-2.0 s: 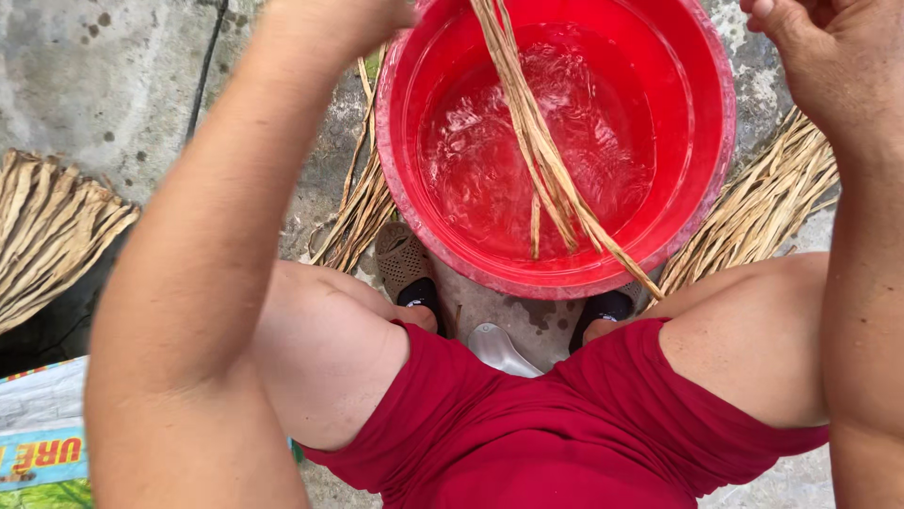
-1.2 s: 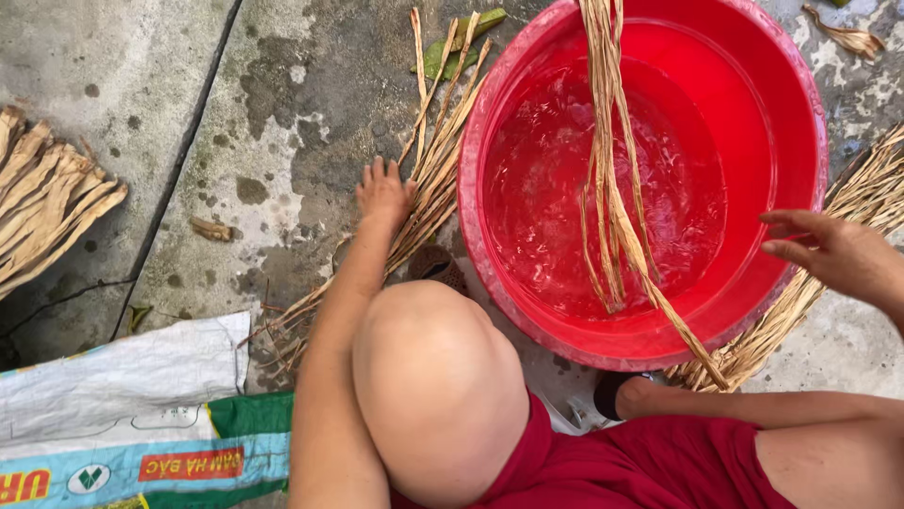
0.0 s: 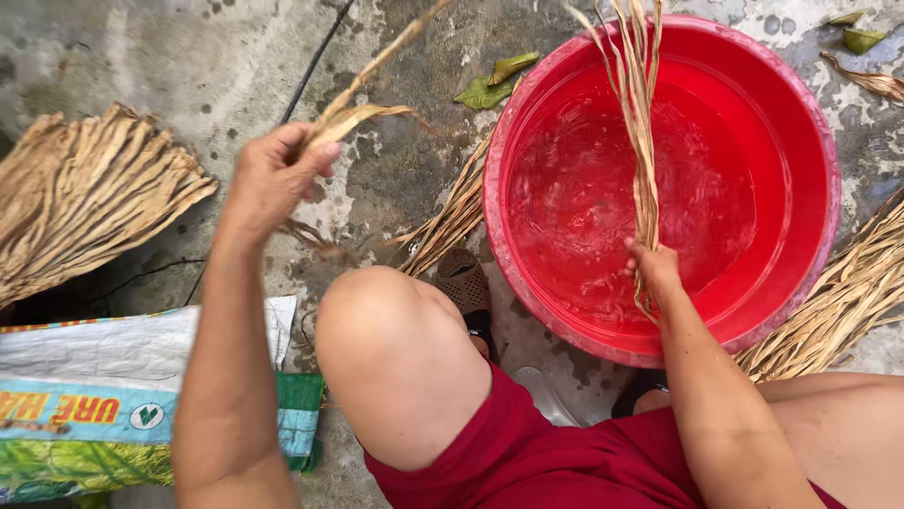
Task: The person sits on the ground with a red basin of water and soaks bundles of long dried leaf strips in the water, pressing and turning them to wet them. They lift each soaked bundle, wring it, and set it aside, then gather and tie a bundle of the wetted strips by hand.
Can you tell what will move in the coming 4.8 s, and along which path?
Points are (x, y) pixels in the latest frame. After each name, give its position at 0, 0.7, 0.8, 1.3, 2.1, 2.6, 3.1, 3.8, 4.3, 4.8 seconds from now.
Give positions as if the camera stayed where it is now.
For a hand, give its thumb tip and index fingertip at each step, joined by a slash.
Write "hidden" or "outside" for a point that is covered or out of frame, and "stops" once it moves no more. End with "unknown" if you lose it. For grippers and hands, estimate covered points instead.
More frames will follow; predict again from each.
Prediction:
bundle of long dried leaf strips: (643, 156) (674, 154) (668, 170) (651, 157) (612, 168) (618, 125) (619, 121) (610, 145) (626, 139) (629, 147)
few loose dried leaf strips: (328, 127) (598, 86) (608, 137) (582, 149) hidden hidden hidden hidden hidden hidden
left hand: (344, 149)/(341, 146) (623, 139)/(613, 128) (623, 119)/(635, 105) (588, 209)/(549, 189) (589, 251)/(576, 259) (596, 216)/(605, 228) (599, 207)/(606, 222) (611, 241)/(583, 253) (609, 218)/(611, 231) (596, 217)/(609, 232)
right hand: (624, 239)/(628, 245) (659, 224)/(654, 211) (657, 238)/(657, 216) (636, 224)/(650, 216) (598, 249)/(592, 251) (597, 212)/(599, 210) (611, 216)/(607, 213) (623, 229)/(611, 241) (619, 218)/(611, 218) (607, 220)/(607, 214)

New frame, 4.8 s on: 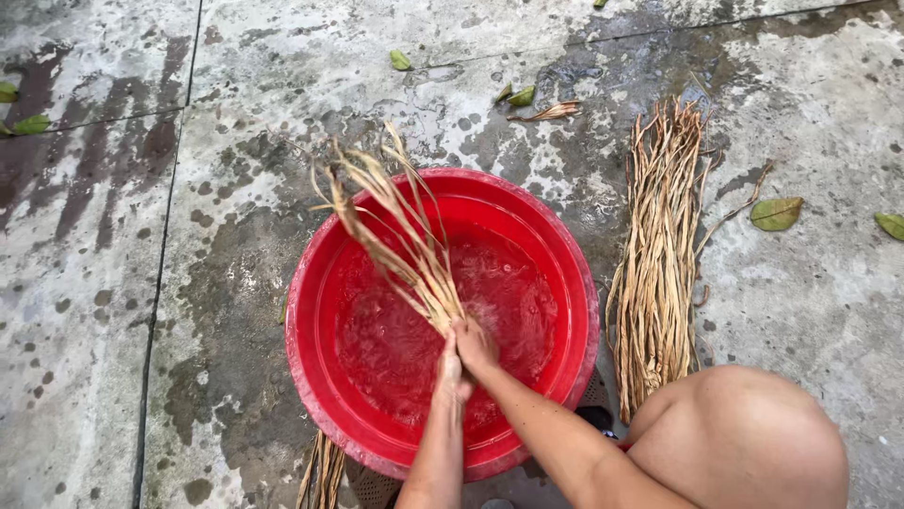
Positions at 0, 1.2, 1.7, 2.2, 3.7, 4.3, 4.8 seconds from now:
bundle of long dried leaf strips: (421, 269) (410, 269) (449, 268) (436, 282) (460, 285) (423, 286) (431, 303)
left hand: (446, 327)/(470, 325) (402, 299)/(360, 293) (475, 340)/(483, 358) (447, 304)/(469, 303) (497, 353)/(494, 351) (445, 314)/(458, 312) (443, 316)/(462, 316)
right hand: (455, 324)/(458, 315) (453, 318)/(455, 313) (463, 314)/(462, 320) (451, 303)/(452, 296) (458, 307)/(466, 300) (441, 304)/(450, 287) (445, 304)/(439, 319)

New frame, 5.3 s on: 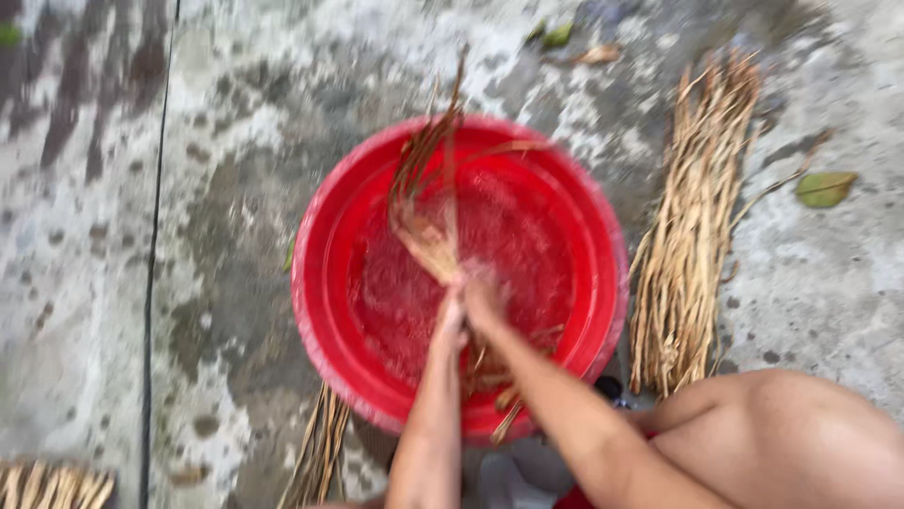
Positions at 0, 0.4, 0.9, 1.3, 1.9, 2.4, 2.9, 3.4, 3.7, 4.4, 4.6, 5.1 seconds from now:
bundle of long dried leaf strips: (445, 266) (476, 267) (428, 285) (432, 269) (482, 271) (442, 288) (437, 299) (492, 326) (497, 335) (460, 349) (466, 354) (482, 358)
left hand: (461, 272)/(484, 273) (506, 297)/(501, 297) (424, 267)/(453, 260) (425, 269)/(450, 257) (502, 279)/(497, 266) (416, 265)/(449, 271) (414, 268)/(438, 257) (501, 293)/(501, 291) (466, 280)/(476, 276) (425, 272)/(456, 253) (439, 282)/(463, 273) (459, 280)/(478, 279)
right hand: (467, 278)/(463, 268) (476, 252)/(489, 241) (432, 299)/(432, 281) (446, 286)/(435, 265) (483, 239)/(471, 243) (433, 286)/(429, 288) (433, 281)/(428, 273) (486, 249)/(478, 264) (475, 264)/(470, 271) (430, 287)/(424, 294) (450, 277)/(449, 286) (458, 267)/(465, 255)

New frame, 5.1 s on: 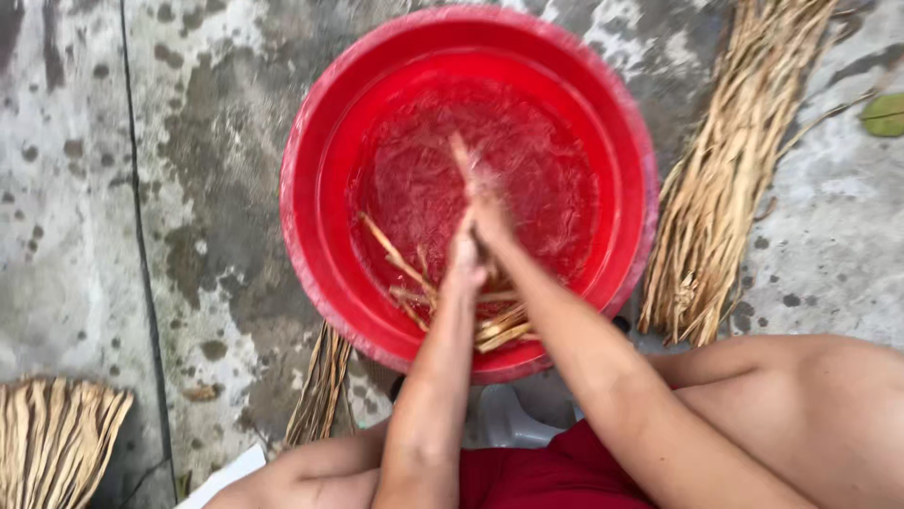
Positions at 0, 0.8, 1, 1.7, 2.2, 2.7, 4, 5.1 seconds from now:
bundle of long dried leaf strips: (487, 290) (509, 263) (490, 246) (451, 257) (501, 235) (485, 214) (489, 200) (433, 172)
left hand: (466, 208)/(486, 207) (426, 155)/(399, 153) (408, 195)/(406, 220) (415, 204)/(448, 198) (495, 176)/(493, 186) (447, 189)/(442, 191) (518, 253)/(512, 244) (439, 200)/(469, 196)
right hand: (464, 193)/(473, 180) (541, 151)/(515, 162) (499, 182)/(488, 212) (439, 216)/(441, 205) (518, 159)/(494, 168) (534, 172)/(523, 184) (498, 180)/(496, 178) (448, 214)/(449, 194)

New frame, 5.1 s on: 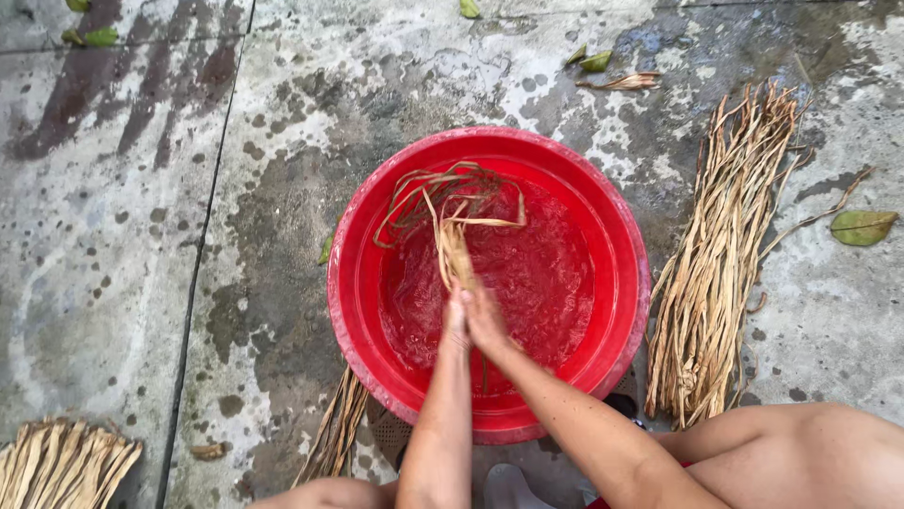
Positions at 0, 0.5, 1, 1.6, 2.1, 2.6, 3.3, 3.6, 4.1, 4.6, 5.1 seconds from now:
bundle of long dried leaf strips: (455, 257) (454, 261) (484, 265) (462, 259) (454, 262) (472, 267) stops
left hand: (459, 281)/(485, 280) (463, 277)/(493, 285) (503, 306)/(504, 305) (473, 294)/(494, 286) (466, 284)/(488, 283) (502, 314)/(494, 313) (510, 319)/(509, 315) (484, 311)/(487, 314) (503, 322)/(506, 327) (510, 323)/(512, 326) (515, 326)/(515, 321)
right hand: (466, 295)/(467, 278) (465, 296)/(461, 298) (499, 280)/(495, 286) (465, 317)/(466, 296) (462, 294)/(469, 286) (493, 298)/(491, 298) (504, 303)/(498, 301) (538, 266)/(532, 266) (500, 315)/(506, 315) (502, 320)/(503, 323) (500, 323)/(507, 317)

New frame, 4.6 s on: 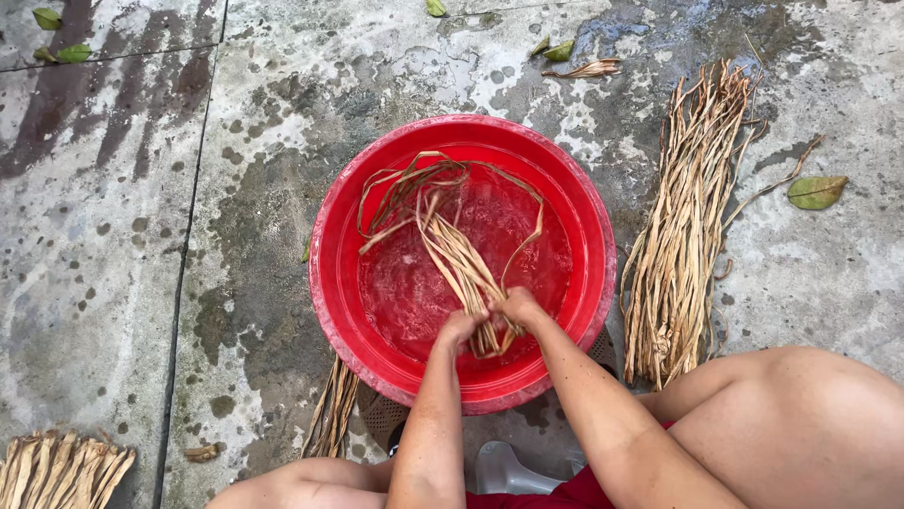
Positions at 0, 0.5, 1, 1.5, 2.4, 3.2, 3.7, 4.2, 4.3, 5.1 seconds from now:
left hand: (493, 307)/(495, 311) (497, 310)/(498, 306) (491, 312)/(490, 309) (482, 297)/(485, 301) (481, 298)/(482, 299) (484, 303)/(488, 304) (426, 289)/(433, 282) (421, 283)/(423, 279) (419, 286)/(422, 285) (447, 289)/(448, 279)
right hand: (485, 305)/(487, 308) (483, 308)/(490, 302) (485, 314)/(488, 303) (478, 318)/(483, 307) (478, 312)/(477, 304) (478, 319)/(478, 308) (471, 340)/(481, 338) (474, 331)/(477, 329) (486, 303)/(487, 298) (467, 337)/(472, 344)

